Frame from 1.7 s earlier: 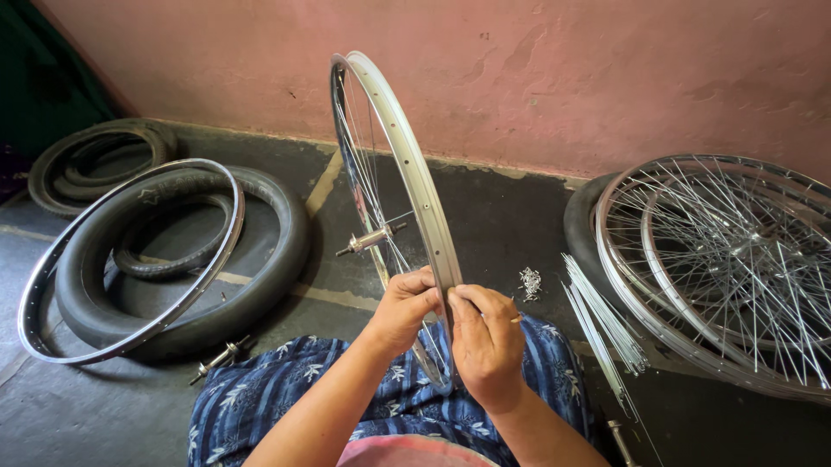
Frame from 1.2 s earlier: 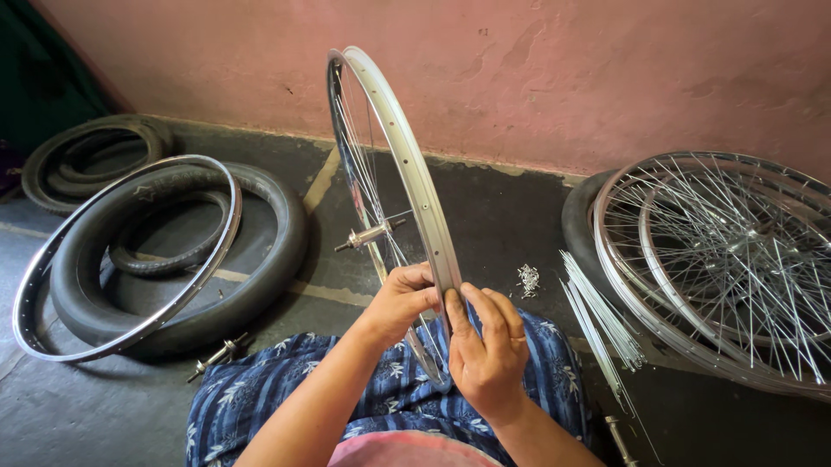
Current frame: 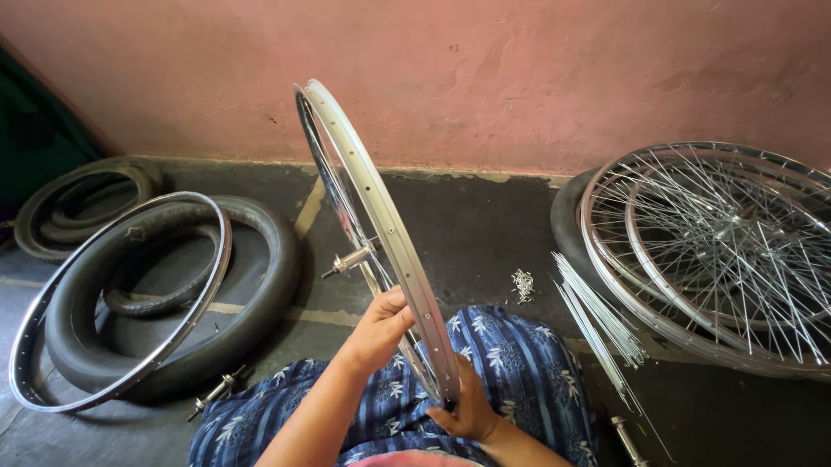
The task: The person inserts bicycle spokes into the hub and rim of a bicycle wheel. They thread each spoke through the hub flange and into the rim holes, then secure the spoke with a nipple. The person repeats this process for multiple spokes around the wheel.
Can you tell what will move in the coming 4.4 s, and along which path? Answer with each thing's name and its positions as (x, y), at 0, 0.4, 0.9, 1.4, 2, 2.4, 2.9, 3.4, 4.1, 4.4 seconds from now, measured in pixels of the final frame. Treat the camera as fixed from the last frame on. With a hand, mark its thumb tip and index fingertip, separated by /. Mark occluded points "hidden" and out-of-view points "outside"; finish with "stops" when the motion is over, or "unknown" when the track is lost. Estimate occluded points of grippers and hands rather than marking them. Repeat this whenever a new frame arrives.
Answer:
partly laced silver bicycle wheel: (377, 246) (375, 247) (376, 243) (377, 243) (376, 242) (342, 230) (336, 238) (344, 232) stops
left hand: (422, 309)/(433, 314) (418, 313)/(427, 312) (419, 310)/(425, 306) (419, 309)/(427, 307) (420, 303)/(432, 311) (377, 309)/(358, 269) (277, 368)/(270, 328) (271, 355)/(269, 315) (273, 360)/(272, 323) (274, 364)/(273, 323)
right hand: (430, 411)/(445, 349) (425, 410)/(436, 352) (423, 409)/(434, 359) (423, 406)/(432, 357) (422, 406)/(429, 364) (366, 413)/(365, 354) (406, 363)/(404, 335) (408, 352)/(406, 325) (393, 231)/(396, 232) (394, 224)/(396, 226)

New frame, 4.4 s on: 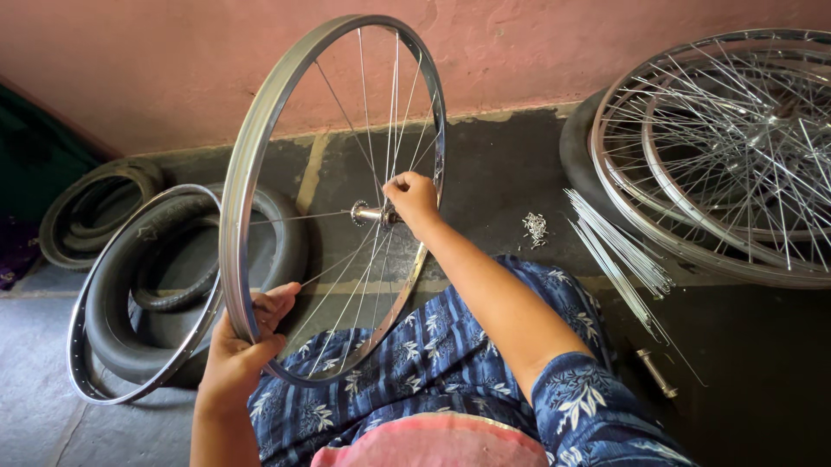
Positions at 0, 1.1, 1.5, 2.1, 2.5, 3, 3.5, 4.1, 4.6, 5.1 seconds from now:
partly laced silver bicycle wheel: (335, 202) (336, 202) (346, 204) (345, 205) (359, 209) (336, 205) (318, 201) (298, 162) (303, 145) (304, 168)
left hand: (282, 344)/(271, 306) (284, 337)/(274, 304) (290, 344)/(284, 311) (291, 342)/(283, 307) (325, 359)/(314, 330) (297, 305)/(248, 265) (273, 290)/(271, 248) (244, 255)/(246, 216) (238, 218)/(243, 189) (288, 230)/(285, 198)
right hand: (386, 186)/(388, 188) (345, 248)/(301, 230) (336, 227)/(341, 225) (349, 196)/(341, 185) (344, 195)/(339, 187) (330, 219)/(327, 209) (411, 202)/(406, 195) (512, 235)/(515, 231) (511, 223)/(512, 220) (426, 232)/(421, 238)

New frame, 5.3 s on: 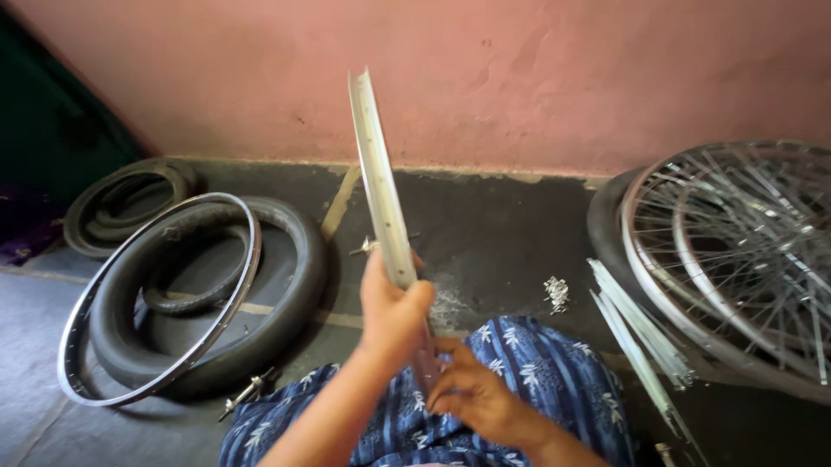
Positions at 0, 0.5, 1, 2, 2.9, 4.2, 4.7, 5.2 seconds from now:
partly laced silver bicycle wheel: (393, 240) (417, 256) (427, 254) (422, 262) (412, 261) (430, 245) stops
left hand: (423, 289)/(415, 264) (456, 330)/(477, 320) (461, 318)/(472, 321) (465, 314)/(472, 309) (463, 316)/(472, 311) (474, 306)/(486, 302) (472, 297)/(488, 294) (470, 298)/(484, 303)
right hand: (436, 407)/(436, 404) (469, 436)/(463, 431) (476, 439)/(472, 435) (493, 334)/(486, 322) (476, 339)/(470, 326) (473, 284)/(470, 273) stops

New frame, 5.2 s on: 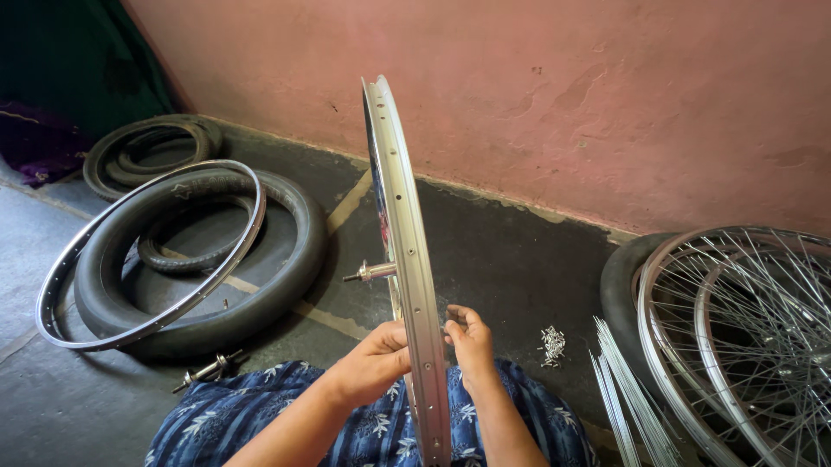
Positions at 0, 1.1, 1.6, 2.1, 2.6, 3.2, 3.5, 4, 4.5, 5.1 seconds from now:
partly laced silver bicycle wheel: (406, 267) (407, 267) (413, 256) (410, 207) (403, 206) (359, 227) stops
left hand: (426, 350)/(443, 358) (358, 290)/(356, 240) (446, 118)/(409, 137) (485, 88)/(443, 72) (434, 95)/(433, 79) (410, 77)/(394, 75) (395, 77)/(377, 80) (403, 77)/(388, 88) (380, 117)/(370, 113) (387, 112)/(372, 114)
right hand: (448, 322)/(447, 308) (443, 329)/(441, 315) (488, 314)/(488, 299) (594, 327)/(603, 321) (551, 314)/(558, 306) (540, 316)/(544, 305) (537, 316)/(540, 307) stops

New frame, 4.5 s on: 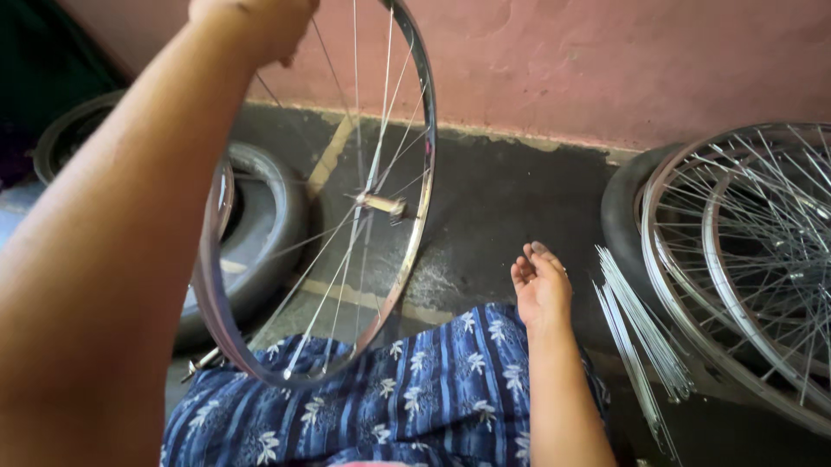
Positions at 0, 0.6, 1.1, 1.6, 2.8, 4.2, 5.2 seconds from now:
partly laced silver bicycle wheel: (318, 188) (324, 189) (323, 197) (323, 214) (324, 221) (310, 213) (300, 217)
steel spoke: hidden hidden hidden hidden (463, 227) hidden (303, 260)
left hand: (322, 49)/(310, 45) (331, 41)/(316, 46) (305, 24)/(300, 26) (298, 25)/(279, 37) (313, 51)/(286, 17) (164, 249)/(166, 248) (206, 255)/(209, 256)
right hand: (535, 256)/(536, 245) (534, 253)/(535, 244) (546, 263)/(545, 251) (625, 377)/(636, 376) (432, 236)/(435, 231) (384, 257)/(392, 217) (385, 261)/(389, 221)

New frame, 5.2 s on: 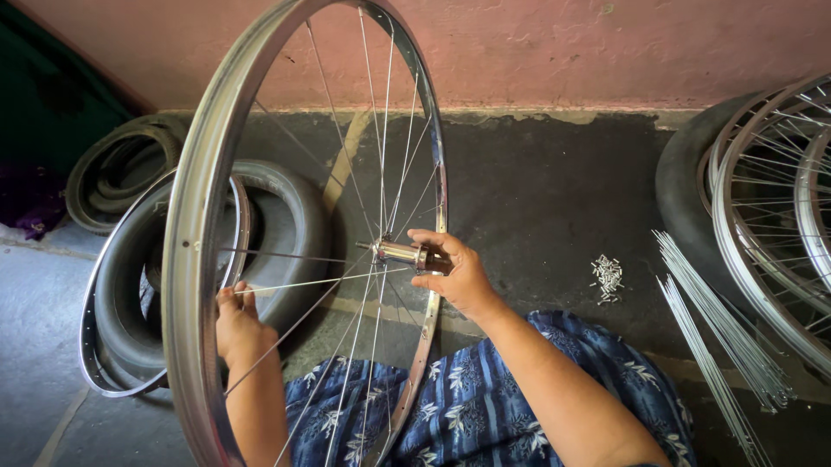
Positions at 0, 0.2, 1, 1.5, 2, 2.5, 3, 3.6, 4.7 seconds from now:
partly laced silver bicycle wheel: (309, 246) (308, 246) (303, 241) (301, 243) (297, 241) (296, 242) (298, 241) (298, 243) (292, 330)
steel spoke: (325, 280) (330, 276) (332, 275) (323, 275) (320, 279) (329, 278) (356, 275) (420, 271) (519, 266)
left hand: (221, 290)/(224, 289) (239, 283)/(222, 281) (236, 272)/(214, 276) (227, 276)/(206, 279) (226, 278)/(202, 282) (234, 277)/(212, 283) (277, 273)/(263, 267) (315, 279)/(314, 266) (224, 458)/(173, 352)
right hand: (412, 285)/(411, 238) (413, 285)/(412, 238) (413, 284)/(412, 236) (414, 286)/(412, 238) (411, 287)/(410, 239) (411, 287)/(410, 239) (412, 286)/(411, 238) (413, 286)/(413, 238) (602, 288)/(613, 269)

